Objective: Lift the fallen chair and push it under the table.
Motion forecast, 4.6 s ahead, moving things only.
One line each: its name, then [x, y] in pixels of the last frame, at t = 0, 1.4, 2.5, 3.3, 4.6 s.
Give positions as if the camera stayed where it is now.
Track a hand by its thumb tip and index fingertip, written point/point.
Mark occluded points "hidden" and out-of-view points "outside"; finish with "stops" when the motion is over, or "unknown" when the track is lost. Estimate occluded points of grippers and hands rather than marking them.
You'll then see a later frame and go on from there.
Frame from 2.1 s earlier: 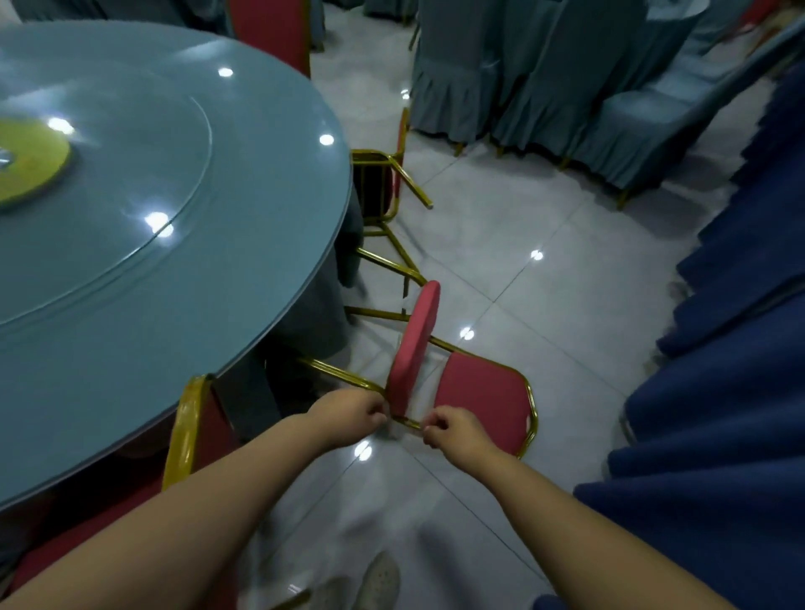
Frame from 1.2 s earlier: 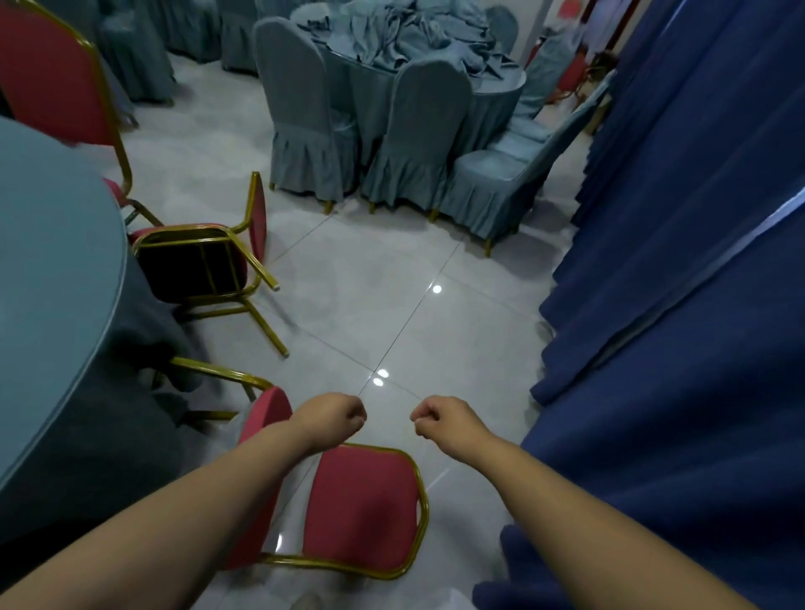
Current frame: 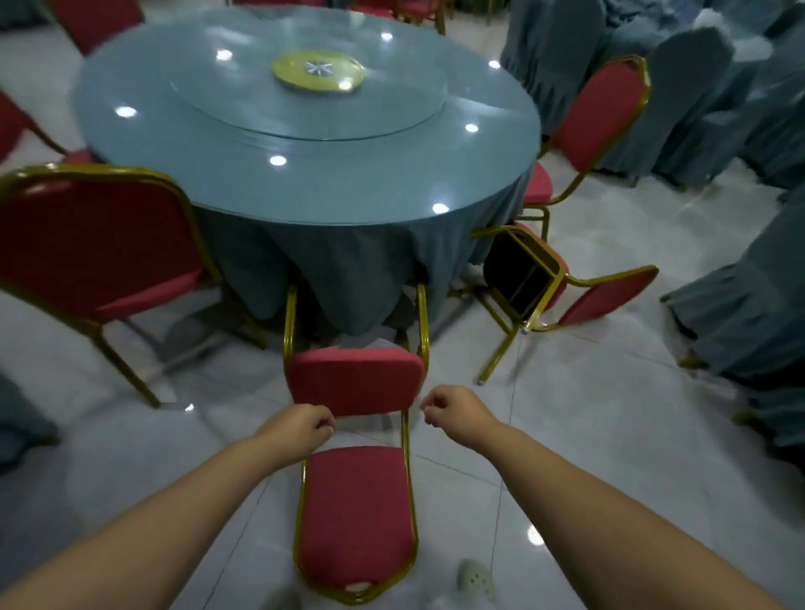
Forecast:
red banquet chair with gold frame: [356, 421] [355, 432] [380, 441] [446, 447] [365, 320]
left hand: [331, 424]/[334, 428] outside/[357, 601] outside [466, 569]/[468, 551] [398, 330]/[372, 335]
right hand: [429, 409]/[421, 411] [397, 583]/[398, 582] [417, 599]/[384, 562] [520, 550]/[482, 524] [439, 338]/[429, 334]

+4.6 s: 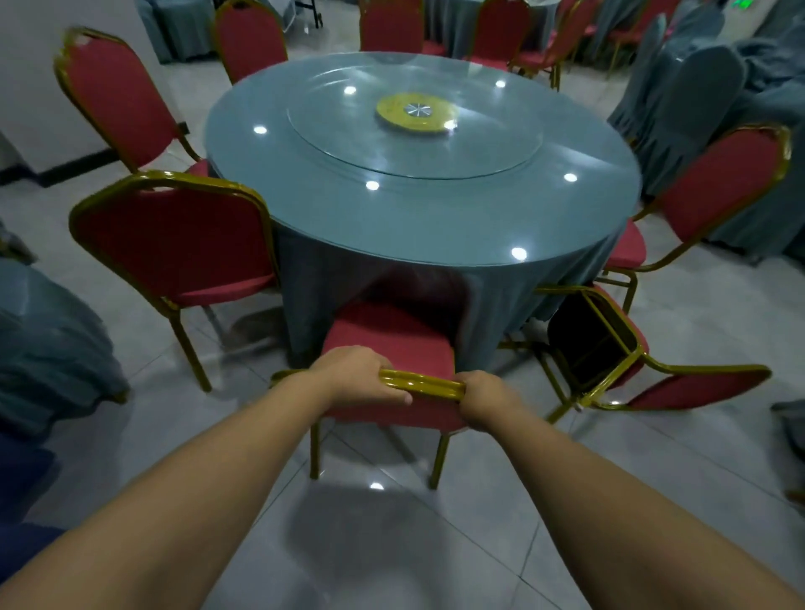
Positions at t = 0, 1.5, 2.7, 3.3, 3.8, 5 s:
red banquet chair with gold frame: [387, 371] [417, 375] stops
left hand: [414, 394]/[388, 391] outside outside outside outside/[796, 342] [804, 336]/[799, 336]
right hand: [462, 408]/[453, 400] outside outside outside outside outside

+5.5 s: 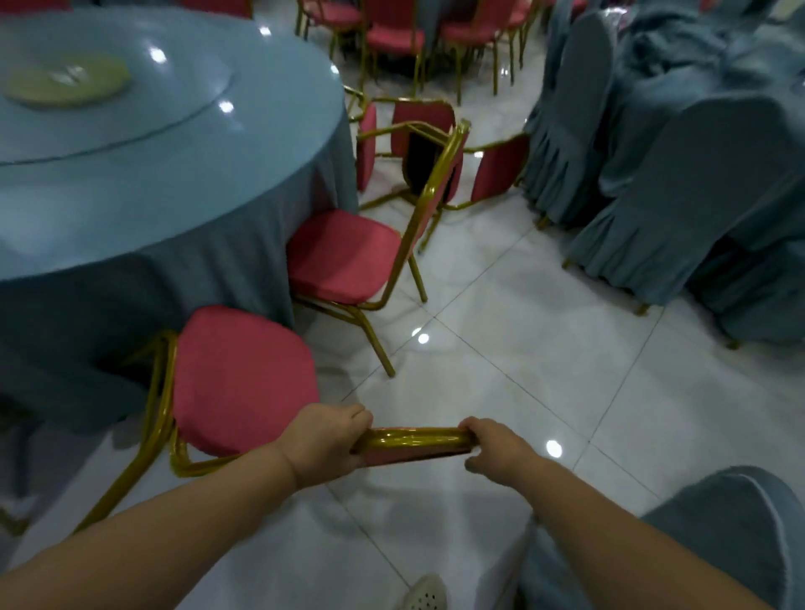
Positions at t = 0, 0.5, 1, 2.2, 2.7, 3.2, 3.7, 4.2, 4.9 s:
red banquet chair with gold frame: [270, 402] [139, 462] [58, 516] [65, 366] [21, 343] [3, 335] [165, 298] [165, 298] hidden
left hand: [358, 483]/[349, 452] outside outside [30, 403]/outside [25, 364]/[13, 359] [10, 304]/[19, 337] [366, 209]/[344, 219] [513, 165]/[502, 175] [550, 90]/[545, 100]
right hand: [463, 458]/[457, 432] [178, 503]/[175, 496] [7, 599]/[13, 584] [112, 370]/[123, 359] [110, 343]/[111, 318] [124, 352]/[123, 323] [409, 250]/[411, 244] [543, 197]/[538, 197] [586, 117]/[580, 119]

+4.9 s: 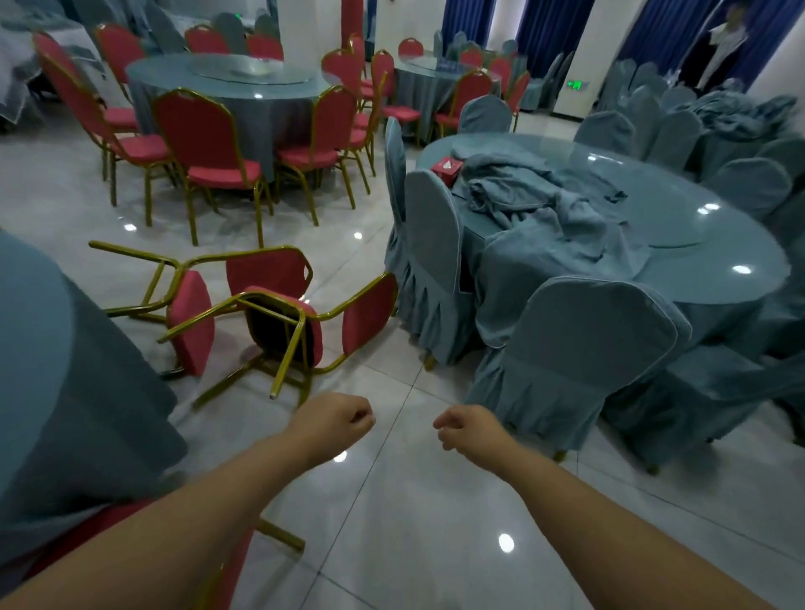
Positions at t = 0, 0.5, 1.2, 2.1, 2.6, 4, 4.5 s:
red banquet chair with gold frame: [292, 330] [292, 330] [292, 330] [292, 330] [299, 324] [271, 268] [249, 244]
left hand: [374, 412]/[372, 418] [420, 299]/[417, 309] [345, 229]/[344, 236] [347, 230]/[346, 230] [364, 272]/[359, 273] [325, 228]/[323, 225] [291, 194]/[288, 191]
right hand: [444, 434]/[436, 429] [451, 305]/[446, 306] [392, 232]/[390, 235] [383, 232]/[382, 228] [381, 264]/[379, 267] [351, 216]/[351, 214] [302, 183]/[298, 177]

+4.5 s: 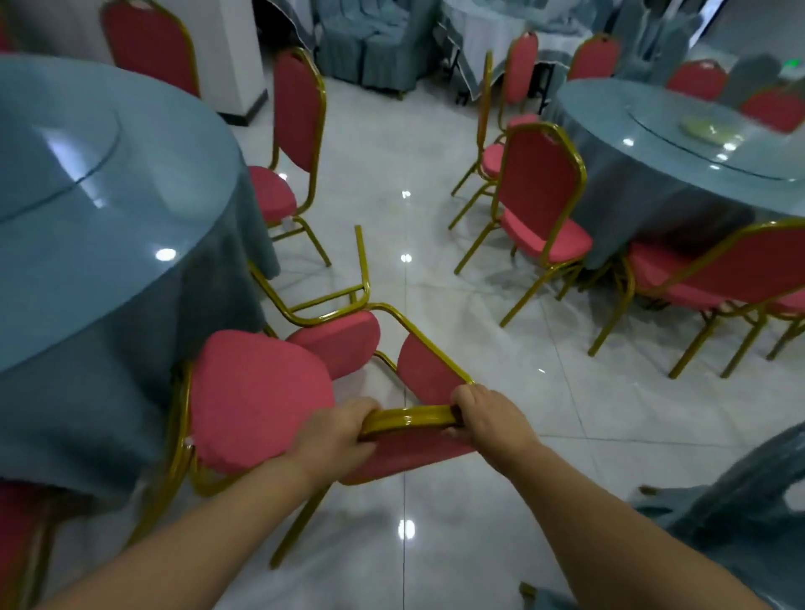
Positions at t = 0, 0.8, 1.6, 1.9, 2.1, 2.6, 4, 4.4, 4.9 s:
red banquet chair with gold frame: [296, 415] [213, 441] [192, 424] [195, 413] stops
left hand: [378, 437]/[384, 425] [215, 504]/[206, 488] [155, 466]/[140, 467] [167, 432]/[149, 430] [204, 385]/[197, 370] [398, 271]/[392, 263] [431, 263]/[430, 272] [482, 334]/[481, 335] [488, 383]/[484, 384]
right hand: [441, 425]/[453, 405] [289, 447]/[296, 428] [216, 409]/[214, 390] [226, 385]/[220, 374] [248, 362]/[229, 360] [454, 268]/[443, 272] [457, 229]/[454, 237] [477, 282]/[474, 290] [470, 361]/[466, 371]

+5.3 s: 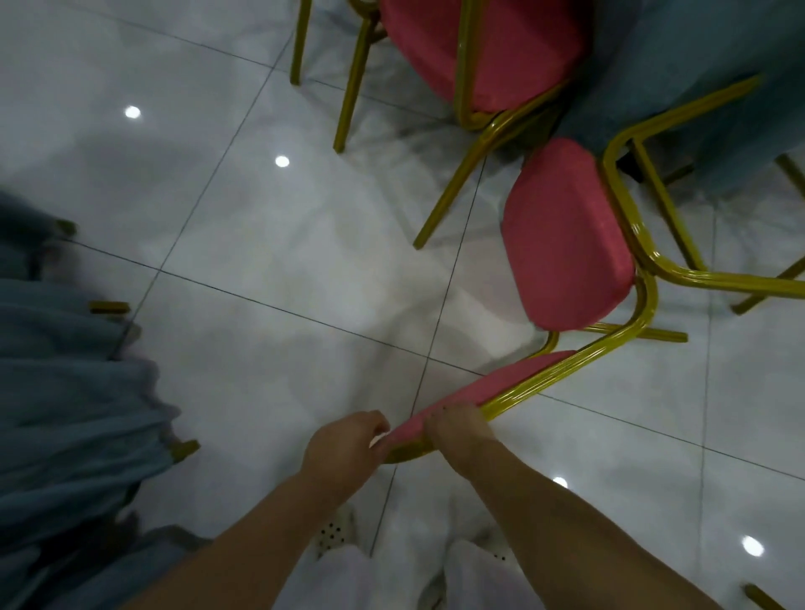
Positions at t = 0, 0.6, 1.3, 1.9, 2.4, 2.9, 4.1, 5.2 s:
red banquet chair with gold frame: [478, 57] [478, 57] [478, 57] [478, 57] [478, 57] [478, 57] [478, 57] [458, 16]
red banquet chair with gold frame: [572, 277] [623, 258] [734, 232] [711, 244] [740, 176] [751, 145] [738, 182] [738, 182]
left hand: [393, 428]/[389, 421] [459, 512]/[441, 434] unknown
right hand: [456, 431]/[440, 415] [602, 415]/[593, 388] unknown

